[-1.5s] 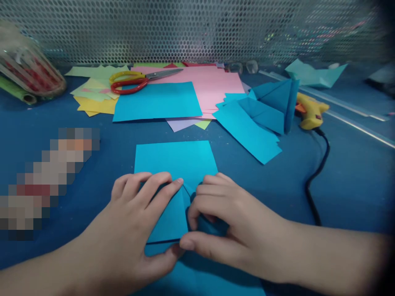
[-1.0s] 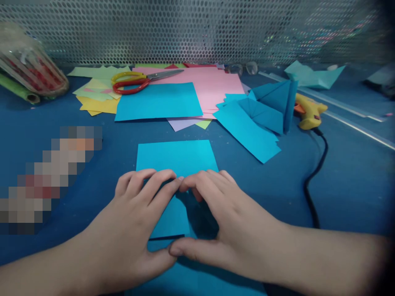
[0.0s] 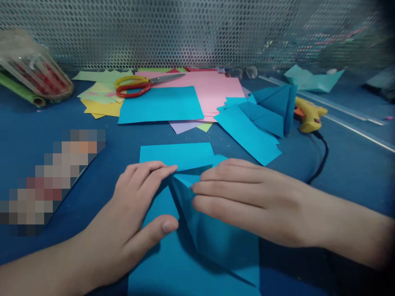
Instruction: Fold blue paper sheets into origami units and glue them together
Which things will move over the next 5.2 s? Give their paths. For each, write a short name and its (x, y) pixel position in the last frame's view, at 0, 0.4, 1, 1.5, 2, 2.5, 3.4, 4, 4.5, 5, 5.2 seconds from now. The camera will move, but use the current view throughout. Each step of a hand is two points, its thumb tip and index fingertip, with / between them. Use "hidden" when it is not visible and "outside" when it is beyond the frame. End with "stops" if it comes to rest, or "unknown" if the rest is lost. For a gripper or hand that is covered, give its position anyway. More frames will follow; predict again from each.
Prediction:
blue paper sheet with folded corners: (207, 212) (210, 182) (191, 174) (188, 175) (182, 176) stops
left hand: (176, 214)/(179, 170) (173, 208)/(193, 185) (162, 204)/(184, 199) (165, 217)/(193, 216) (160, 217)/(188, 219) (156, 218)/(188, 219) (164, 221)/(199, 217) (172, 229)/(199, 222) (164, 237)/(198, 219) (176, 238)/(200, 217) (175, 236)/(200, 216)
right hand: (215, 203)/(199, 214) (228, 235)/(217, 235) (208, 221)/(191, 225) (219, 207)/(210, 217) (220, 194)/(212, 209) (215, 202)/(217, 202) (211, 186)/(223, 197) stops

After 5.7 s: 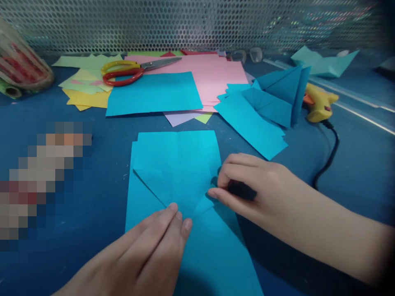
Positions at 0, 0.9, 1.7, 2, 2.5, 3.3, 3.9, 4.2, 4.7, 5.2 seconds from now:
left hand: (164, 264)/(193, 227) (176, 259)/(192, 235) (181, 254)/(186, 246) (181, 264)/(193, 243) (185, 266)/(199, 242) (188, 274)/(203, 249) (175, 287)/(195, 252) (174, 263)/(189, 235) (173, 259)/(195, 237) (180, 242)/(194, 237)
right hand: (210, 186)/(224, 196) (211, 189)/(224, 200) (210, 188)/(223, 198) (213, 185)/(222, 196) (211, 186)/(220, 197) (225, 238)/(197, 219) (234, 240)/(209, 208) (230, 238)/(205, 207) (226, 198)/(217, 212) (205, 194)/(210, 200)

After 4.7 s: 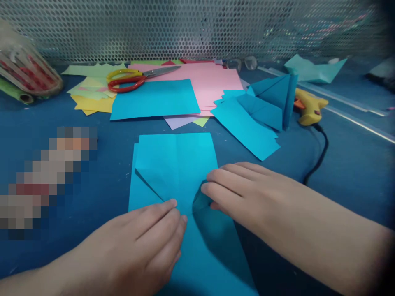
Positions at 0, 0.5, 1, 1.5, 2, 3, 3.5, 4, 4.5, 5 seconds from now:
blue paper sheet with folded corners: (177, 176) (177, 176) (180, 187) (183, 195) (174, 218) (173, 219) stops
left hand: (171, 248)/(191, 230) (176, 228)/(190, 228) (178, 247)/(198, 236) (173, 259)/(213, 239) (193, 288)/(217, 274) (193, 282)/(224, 272) (186, 272)/(221, 265) (185, 248)/(193, 251) (167, 225)/(180, 187) (170, 228)/(175, 194)
right hand: (218, 193)/(212, 206) (200, 190)/(205, 196) (199, 206)/(194, 190) (206, 176)/(207, 159) (206, 177)/(202, 169) (195, 179)/(188, 167) (203, 179)/(200, 183) (188, 206)/(188, 207) (193, 214)/(182, 196) (195, 211)/(180, 201)

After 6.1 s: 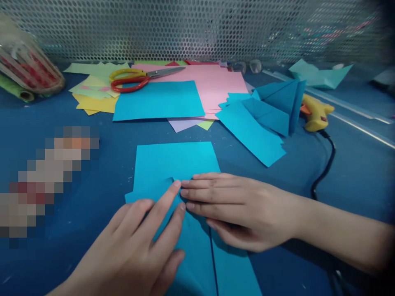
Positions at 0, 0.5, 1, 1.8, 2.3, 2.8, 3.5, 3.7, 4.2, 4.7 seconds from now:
left hand: (170, 236)/(185, 208) (171, 235)/(182, 214) (170, 235)/(179, 213) (170, 235)/(180, 215) (168, 236)/(179, 215) (167, 234)/(178, 215) (169, 236)/(179, 219) (170, 239)/(180, 218) (171, 235)/(186, 204) (170, 235)/(182, 213)
right hand: (206, 220)/(184, 211) (206, 220)/(185, 213) (203, 213)/(184, 211) (196, 208)/(185, 211) (196, 210)/(185, 213) (200, 210)/(185, 210) (202, 213)/(191, 214) (201, 212)/(192, 213) (202, 212)/(196, 214) (219, 213)/(214, 216)

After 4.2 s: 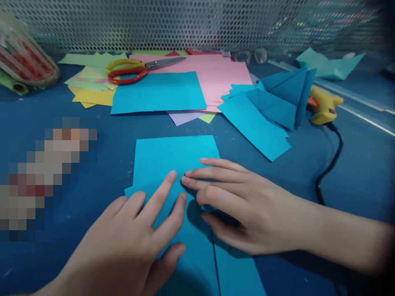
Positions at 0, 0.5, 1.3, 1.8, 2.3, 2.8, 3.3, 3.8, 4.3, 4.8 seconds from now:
blue paper sheet with folded corners: (176, 221) (177, 223) (179, 221) (180, 221) (180, 221) (181, 221) (186, 215) (185, 207) (192, 196) (190, 192)
left hand: (171, 229)/(186, 199) (171, 229)/(182, 208) (168, 228)/(197, 203) (167, 229)/(196, 204) (173, 230)/(192, 208) (173, 229)/(190, 208) (177, 236)/(186, 196) (131, 208)/(167, 178) (169, 220)/(176, 198) (155, 248)/(180, 226)
right hand: (203, 206)/(197, 209) (221, 207)/(216, 211) (224, 216)/(216, 215) (227, 220)/(216, 214) (226, 219)/(219, 216) (223, 244)/(211, 211) (219, 211)/(224, 210) (221, 277)/(211, 230) (230, 228)/(222, 193) (231, 231)/(220, 210)

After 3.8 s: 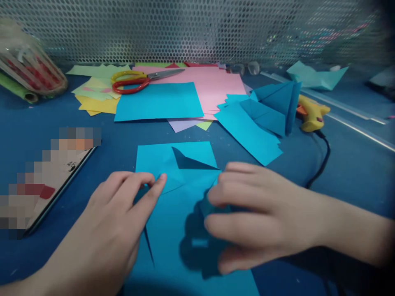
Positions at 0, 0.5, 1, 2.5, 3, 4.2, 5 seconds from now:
blue paper sheet with folded corners: (182, 207) (189, 198) (188, 194) (181, 189) stops
left hand: (133, 209)/(166, 181) (167, 219)/(174, 200) (154, 246)/(178, 226) (164, 255)/(182, 241) (163, 257)/(185, 243) (187, 247)/(197, 227) (180, 242)/(197, 222)
right hand: (212, 267)/(205, 227) (222, 227)/(216, 196) (223, 230)/(215, 212) (197, 186)/(212, 194) (197, 184)/(213, 193) (193, 206)/(193, 180) (208, 197)/(200, 175)

